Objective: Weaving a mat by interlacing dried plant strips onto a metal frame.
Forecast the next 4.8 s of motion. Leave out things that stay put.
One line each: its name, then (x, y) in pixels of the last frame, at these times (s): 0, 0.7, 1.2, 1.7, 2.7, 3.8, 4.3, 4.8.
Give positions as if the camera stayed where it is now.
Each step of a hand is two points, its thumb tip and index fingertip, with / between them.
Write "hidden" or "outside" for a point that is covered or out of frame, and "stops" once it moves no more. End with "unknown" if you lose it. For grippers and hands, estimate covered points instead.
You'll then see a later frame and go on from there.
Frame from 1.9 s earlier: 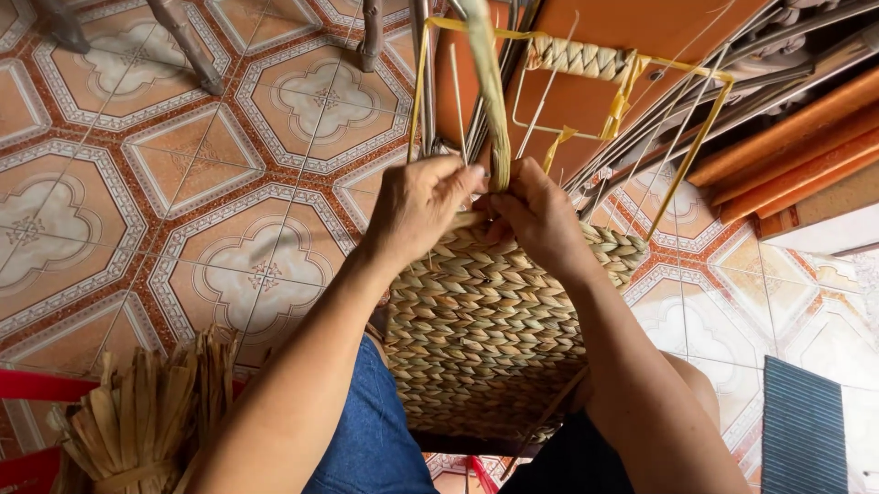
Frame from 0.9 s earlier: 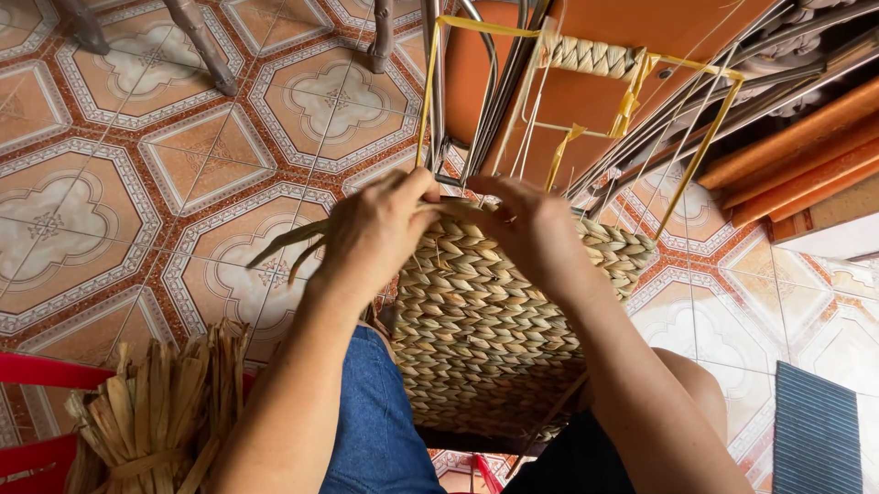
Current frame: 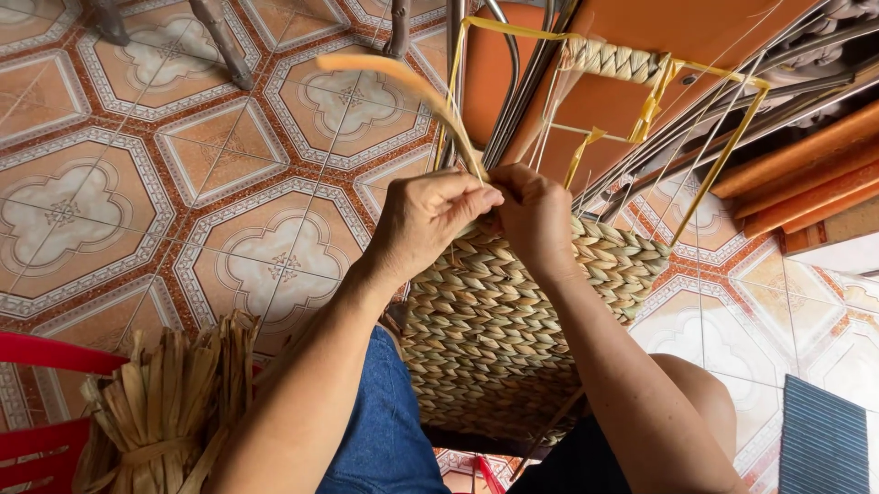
long greenish dried plant strip: (313, 236) (339, 270) (283, 211) (344, 66) (338, 41) (326, 223) (284, 249) (400, 264)
tan plant strip with orange tip: (419, 88) (346, 187) (321, 187) (345, 185) hidden hidden hidden (451, 127)
left hand: (489, 194)/(493, 191) (451, 229)/(445, 193) (445, 213)/(444, 198) (440, 176)/(435, 177) (454, 213)/(453, 205) (414, 213)/(404, 195) (416, 192)/(406, 182) (424, 164)/(440, 153)
right hand: (491, 187)/(488, 182) (487, 186)/(495, 172) (456, 206)/(459, 180) (475, 186)/(481, 171) (471, 177)/(468, 176) (463, 183)/(466, 178) (428, 199)/(433, 186) (452, 164)/(455, 165)

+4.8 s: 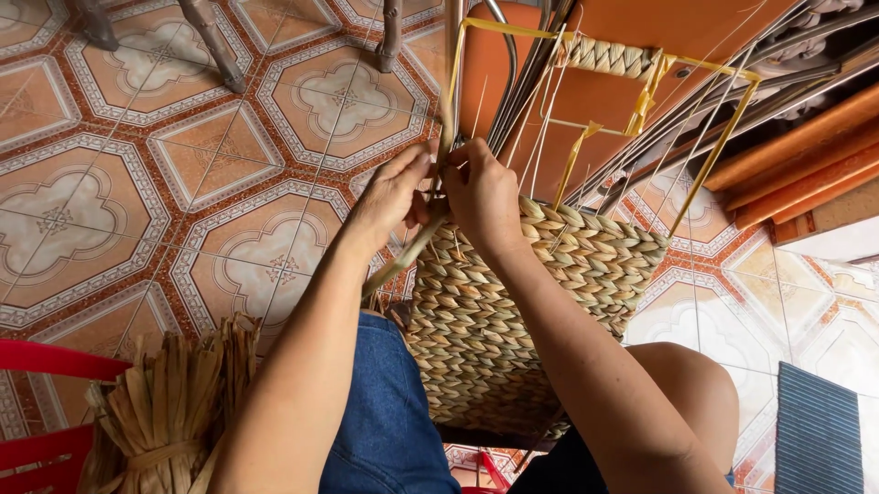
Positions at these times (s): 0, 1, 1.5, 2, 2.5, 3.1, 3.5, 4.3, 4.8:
woven mat on yellow metal frame: (503, 294) (526, 269) (552, 258) (541, 272) (534, 277) (557, 309) (526, 300) (525, 295) (524, 302)
long greenish dried plant strip: (401, 261) (429, 245) (430, 253) (429, 266) (429, 253) (468, 280) (429, 238) (367, 185) (485, 141)
tan plant strip with orange tip: (448, 123) (336, 171) (349, 176) (339, 175) (354, 173) (420, 190) (356, 162) (376, 149) (405, 193)
left hand: (422, 160)/(437, 149) (372, 177)/(389, 179) (370, 176)/(388, 173) (372, 178)/(390, 171) (383, 176)/(401, 171) (414, 190)/(412, 174) (484, 300)/(427, 245) (434, 184)/(441, 181) (456, 190)/(472, 187)
right hand: (451, 160)/(453, 161) (684, 226)/(680, 202) (719, 202)/(713, 181) (695, 208)/(687, 193) (669, 212)/(657, 201) (457, 173)/(450, 150) (412, 171)/(431, 172) (409, 166)/(427, 160) (491, 193)/(497, 146)

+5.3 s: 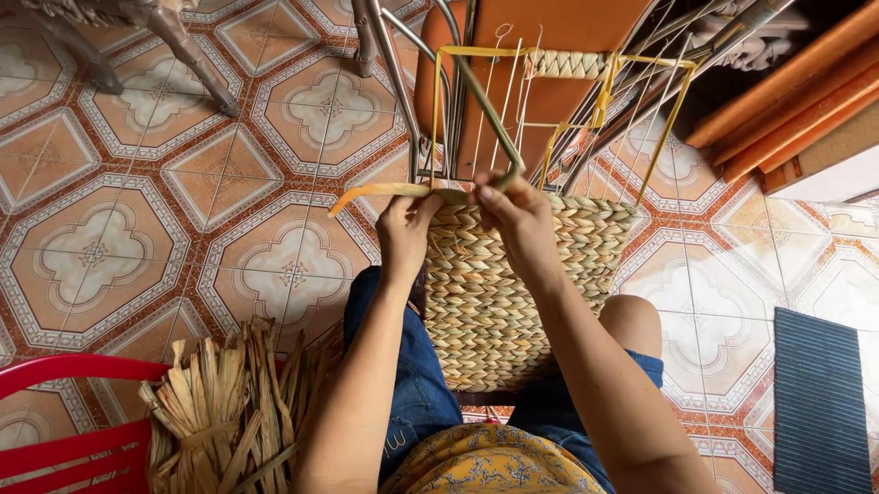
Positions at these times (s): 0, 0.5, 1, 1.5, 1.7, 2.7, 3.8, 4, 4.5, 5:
woven mat on yellow metal frame: (503, 272) (506, 277) (498, 281) (506, 280) (516, 271) (519, 268) (509, 269) (513, 269) (509, 278) (520, 269)
long greenish dried plant strip: (492, 117) (577, 213) (521, 218) (471, 235) (560, 195) (474, 295) (466, 294) (470, 295) (477, 295) (511, 170)
tan plant strip with orange tip: (387, 189) (471, 238) (481, 224) (456, 214) (478, 169) (497, 194) (490, 196) (494, 197) (496, 193) hidden
left hand: (437, 200)/(438, 192) (434, 200)/(452, 184) (429, 197)/(440, 187) (424, 191)/(448, 184) (443, 184)/(443, 175) (456, 176)/(462, 171) (454, 176)/(460, 178) (457, 178)/(461, 179) (463, 174)/(461, 174) (475, 198)/(474, 198)
right hand: (485, 190)/(479, 182) (480, 199)/(481, 191) (458, 190)/(463, 189) (480, 237)/(471, 230) (474, 186)/(469, 171) (518, 214)/(528, 200) (674, 299)/(679, 298) (665, 287)/(671, 286) (497, 248)/(496, 242) (530, 175)/(530, 170)

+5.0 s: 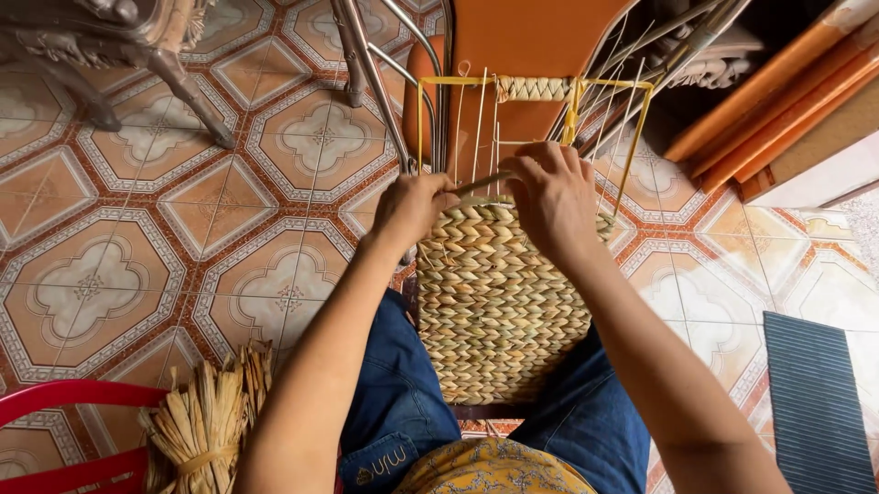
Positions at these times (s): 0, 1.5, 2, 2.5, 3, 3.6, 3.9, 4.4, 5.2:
long greenish dried plant strip: (488, 180) (506, 202) (596, 222) (592, 213) (586, 252) (507, 227) (506, 203) (492, 189) (539, 227)
tan plant strip with orange tip: hidden (473, 239) (482, 242) (493, 169) (494, 186) (495, 203) hidden hidden hidden
left hand: (457, 208)/(456, 208) (449, 193)/(460, 191) (448, 181)/(442, 178) (466, 190)/(459, 196) (460, 194)/(464, 199) (460, 182)/(458, 184) (485, 204)/(488, 196) (471, 195)/(474, 190) (476, 187)/(476, 186)
right hand: (506, 184)/(505, 179) (494, 200)/(507, 184) (493, 227)/(512, 214) (494, 185)/(486, 180) (480, 203)/(486, 192) (517, 207)/(527, 206) (515, 202)/(516, 194) (501, 184)/(509, 184) (501, 185)/(499, 187)

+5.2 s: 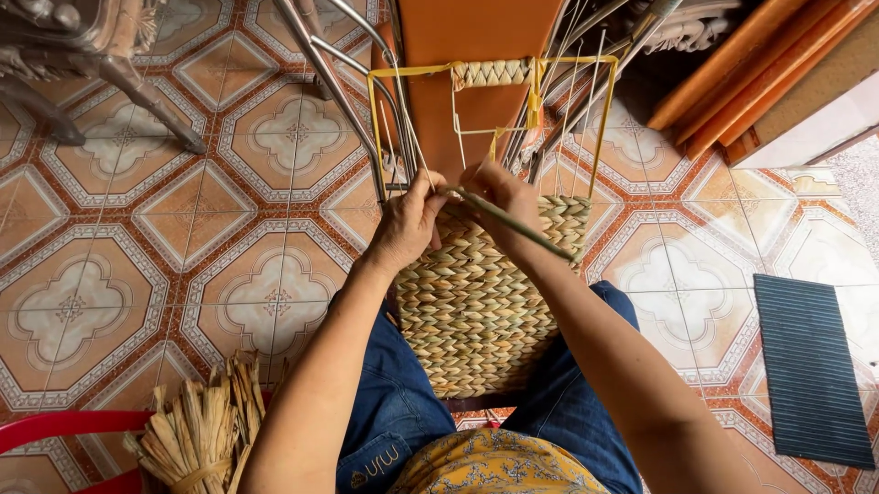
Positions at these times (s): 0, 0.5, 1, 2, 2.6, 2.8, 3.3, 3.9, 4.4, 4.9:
long greenish dried plant strip: (511, 222) (491, 200) (484, 204) (480, 204) (486, 209) (484, 202) (482, 203) (484, 200) (483, 204) (489, 205)
yellowish dried plant strip: hidden hidden hidden hidden hidden hidden hidden hidden (242, 418) (392, 254)
left hand: (442, 187)/(442, 186) (459, 194)/(462, 193) (453, 190)/(448, 178) (467, 189)/(473, 192) (318, 244)/(318, 225) (201, 377)/(192, 374) (203, 446)/(194, 449) (286, 443)/(272, 446) (247, 430)/(253, 418) (380, 279)/(394, 274)
right hand: (469, 183)/(467, 184) (495, 208)/(506, 190) (489, 222)/(500, 220) (492, 197)/(498, 181) (499, 195)/(508, 195) (499, 193)/(511, 195) (502, 193)/(512, 194) (501, 194)/(510, 194) (501, 195)/(509, 195) (508, 197)/(510, 195)

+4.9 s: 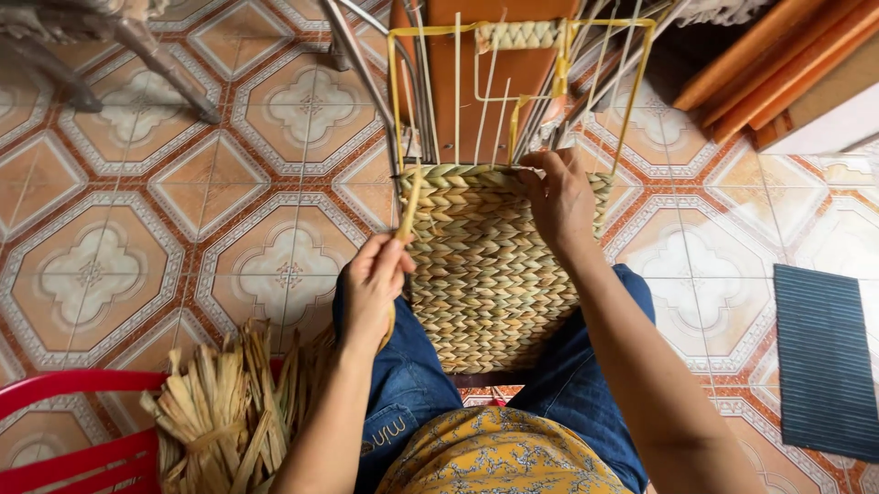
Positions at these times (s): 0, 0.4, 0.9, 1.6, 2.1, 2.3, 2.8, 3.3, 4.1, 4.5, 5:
long greenish dried plant strip: (505, 178) (504, 180) (545, 196) (509, 192) (498, 196) (501, 183) (506, 151) (512, 118) (503, 124) (497, 132) (505, 136)
yellowish dried plant strip: (407, 222) (513, 204) (503, 189) (490, 167) (493, 174) (511, 176) (593, 213) (533, 212) (514, 194) (518, 197) (523, 206)
left hand: (395, 246)/(408, 242) (483, 240)/(485, 240) (490, 174)/(485, 164) (478, 183)/(474, 177) (474, 161)/(471, 156) (483, 163)/(479, 157) (488, 173)/(485, 173) (485, 160)/(488, 162) (487, 162)/(485, 166) (483, 164)/(481, 169) (486, 162)/(489, 158)
right hand: (525, 170)/(527, 169) (555, 170)/(549, 176) unknown

